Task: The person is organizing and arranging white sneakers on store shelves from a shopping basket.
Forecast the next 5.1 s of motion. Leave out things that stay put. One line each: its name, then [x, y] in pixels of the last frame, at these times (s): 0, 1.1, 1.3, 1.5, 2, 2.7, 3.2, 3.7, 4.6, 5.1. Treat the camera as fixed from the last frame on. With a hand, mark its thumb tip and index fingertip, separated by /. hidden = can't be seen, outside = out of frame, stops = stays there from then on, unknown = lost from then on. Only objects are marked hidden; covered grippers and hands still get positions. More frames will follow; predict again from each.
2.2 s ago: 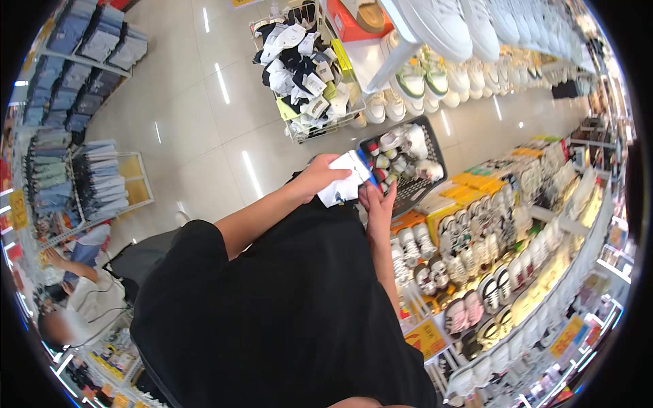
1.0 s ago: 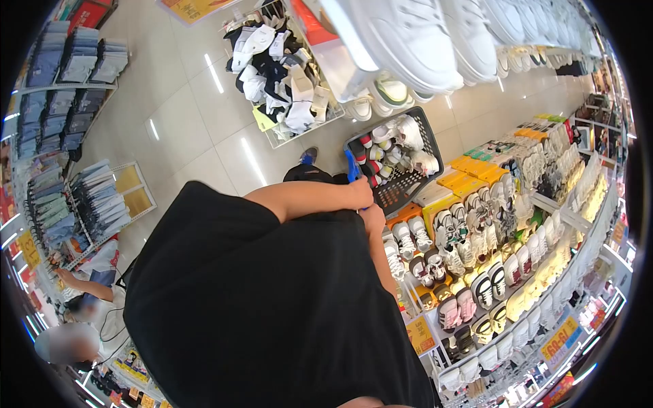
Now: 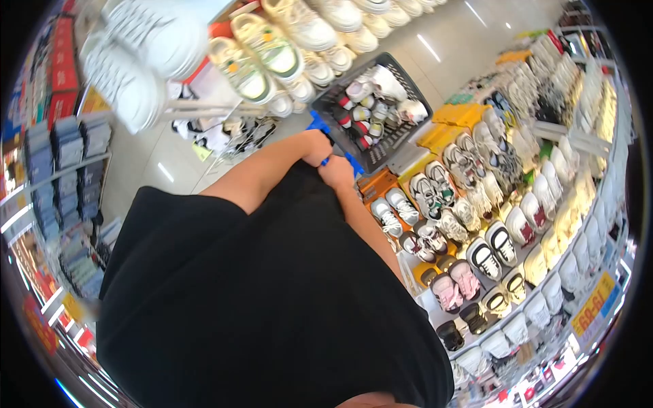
dark shopping basket with blue handle: [371, 113] [439, 63] [454, 55] [468, 45] [479, 26] [494, 18] [507, 13] [524, 12] [533, 6] [537, 7]
left hand: [316, 161]/[317, 157] [381, 103]/[385, 99] [400, 92]/[403, 84] [422, 77]/[424, 65] [442, 56]/[441, 43] [470, 28]/[468, 27] [490, 17]/[489, 13] [509, 5]/[508, 4] [525, 7]/[525, 10] [532, 8]/[531, 10]
right hand: [322, 164]/[327, 163] [385, 110]/[388, 111] [405, 93]/[406, 94] [425, 77]/[424, 80] [443, 56]/[449, 62] [467, 45]/[465, 47] [478, 22]/[473, 18] [507, 9]/[502, 11] [523, 10]/[520, 10] [529, 10]/[522, 10]

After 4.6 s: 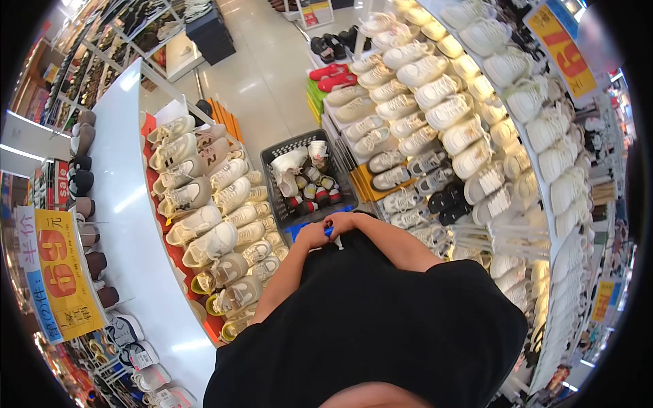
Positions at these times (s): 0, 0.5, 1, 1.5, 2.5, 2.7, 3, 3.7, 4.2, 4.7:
dark shopping basket with blue handle: [307, 178] [302, 158] [284, 140] [283, 145] [287, 149] [286, 148] stops
pair of white sneakers with pink laces: [299, 157] [299, 157] [299, 157] [299, 157] [299, 157] [299, 157] [299, 157] [284, 134] [284, 125] [292, 120]
left hand: [328, 239]/[327, 227] [324, 215]/[321, 204] [302, 188]/[300, 180] [262, 170]/[250, 170] [256, 153]/[253, 161] [257, 151]/[252, 158] [259, 138]/[250, 137] [264, 144]/[271, 144] [267, 132]/[277, 132] [285, 120]/[295, 128]
right hand: [332, 242]/[324, 228] [327, 220]/[318, 212] [312, 174]/[315, 169] [315, 154]/[325, 139] [313, 127]/[319, 131] stops

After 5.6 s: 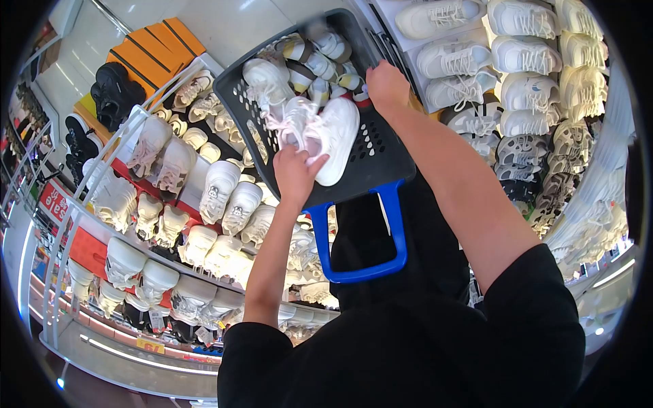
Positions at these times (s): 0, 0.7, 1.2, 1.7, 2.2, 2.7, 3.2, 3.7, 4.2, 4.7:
dark shopping basket with blue handle: [321, 109] [320, 112] [315, 115] [320, 117] [321, 114] [317, 116] [308, 111] [277, 92] [274, 149] [274, 149]
pair of white sneakers with pink laces: [317, 136] [319, 147] [307, 156] [276, 112] [295, 138] [322, 135] [293, 161] stops
green lace with purple pom-poms: hidden hidden hidden hidden hidden hidden hidden hidden [287, 129] [402, 259]
left hand: [324, 156]/[308, 158] [340, 181]/[321, 173] [322, 200]/[301, 188] [295, 163]/[283, 157] [311, 182]/[297, 176] [335, 157]/[322, 148] [331, 89]/[330, 84] [304, 68]/[303, 64] [290, 168]/[283, 167] [401, 316]/[399, 310]
right hand: [371, 70]/[378, 74] [369, 71]/[377, 75] [367, 73]/[377, 75] [369, 71]/[378, 75] [368, 72]/[377, 74] [368, 72]/[378, 75] [352, 80]/[357, 82] [321, 57]/[324, 55] [285, 165]/[289, 143] [426, 310]/[411, 312]

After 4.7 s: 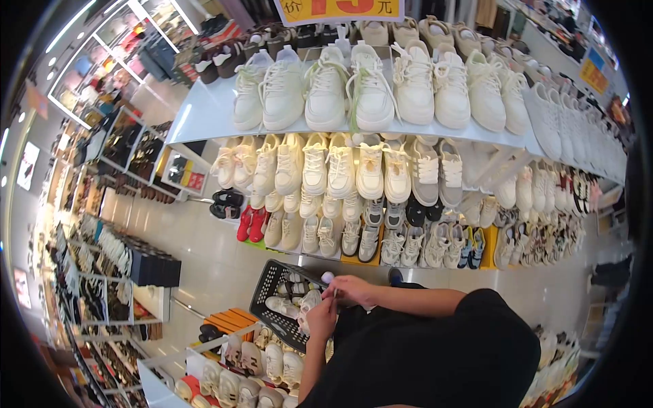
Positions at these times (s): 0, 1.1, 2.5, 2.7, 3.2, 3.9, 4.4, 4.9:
dark shopping basket with blue handle: [288, 304] [288, 304] [288, 304] [288, 304] [288, 304] [216, 287] [166, 250] hidden
green lace with purple pom-poms: [332, 288] [371, 229] [340, 268] [345, 260] [286, 175] [219, 101] stops
left hand: [335, 301]/[333, 300] [259, 238]/[256, 237] [267, 87]/[260, 87] [256, 97]/[253, 99] [240, 191]/[243, 193] [238, 258]/[234, 253] [225, 172]/[221, 172] [269, 84]/[263, 76]
right hand: [331, 283]/[330, 292] [502, 162]/[492, 179] [332, 241]/[331, 244] [335, 232]/[334, 236] [253, 168]/[254, 171] [215, 83]/[217, 72] [273, 90]/[279, 76] [286, 75]/[291, 73]

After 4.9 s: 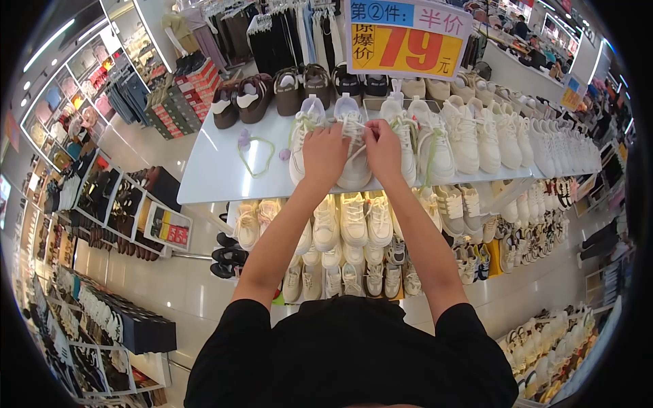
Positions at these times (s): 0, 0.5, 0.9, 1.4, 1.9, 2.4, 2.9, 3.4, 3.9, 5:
green lace with purple pom-poms: [254, 154] [254, 154] [254, 154] [254, 154] [254, 154] [254, 154] [254, 154] [254, 154] [256, 151] [398, 199]
white shoelace: [354, 133] [348, 124] [347, 114] [345, 114] [345, 119] [342, 120] [343, 120] [344, 127] stops
left hand: [347, 138]/[338, 129] [317, 127]/[314, 125] [337, 128]/[345, 120] [340, 124]/[348, 108] [333, 121]/[335, 114] [317, 126]/[315, 122] [317, 127]/[312, 126] [320, 147]/[313, 140] [262, 174]/[255, 171] [355, 264]/[354, 262]
right hand: [366, 130]/[368, 128] [381, 144]/[379, 137] [361, 112]/[366, 110] [347, 122]/[352, 122] [354, 123]/[361, 122] [370, 125]/[376, 123] [371, 127]/[377, 122] [369, 138]/[374, 132] [333, 270]/[331, 260] [393, 179]/[407, 171]

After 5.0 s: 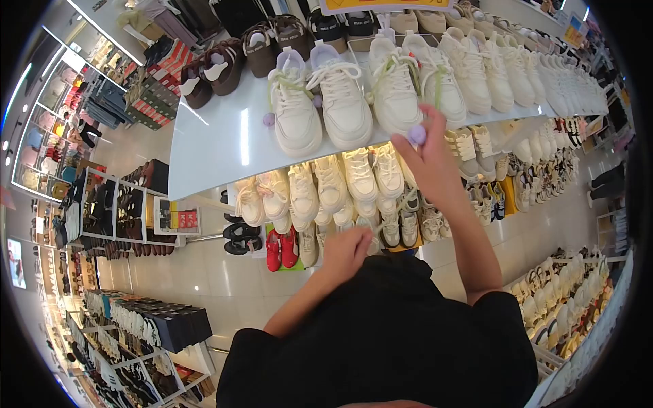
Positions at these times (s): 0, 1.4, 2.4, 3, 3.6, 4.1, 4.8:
green lace with purple pom-poms: [407, 153] [327, 83] [370, 92] [364, 111] [350, 79] [336, 80] [330, 91]
left hand: [369, 233]/[367, 231] [334, 81]/[321, 73] [357, 99]/[350, 90] [368, 118]/[364, 106] [353, 85]/[342, 80] [337, 86]/[332, 82] [342, 85]/[328, 76]
right hand: [401, 134]/[416, 121] [337, 58]/[335, 54] [384, 87]/[378, 83] [379, 105]/[374, 99] [356, 74]/[360, 65] [345, 75]/[343, 75] [336, 77]/[336, 84]

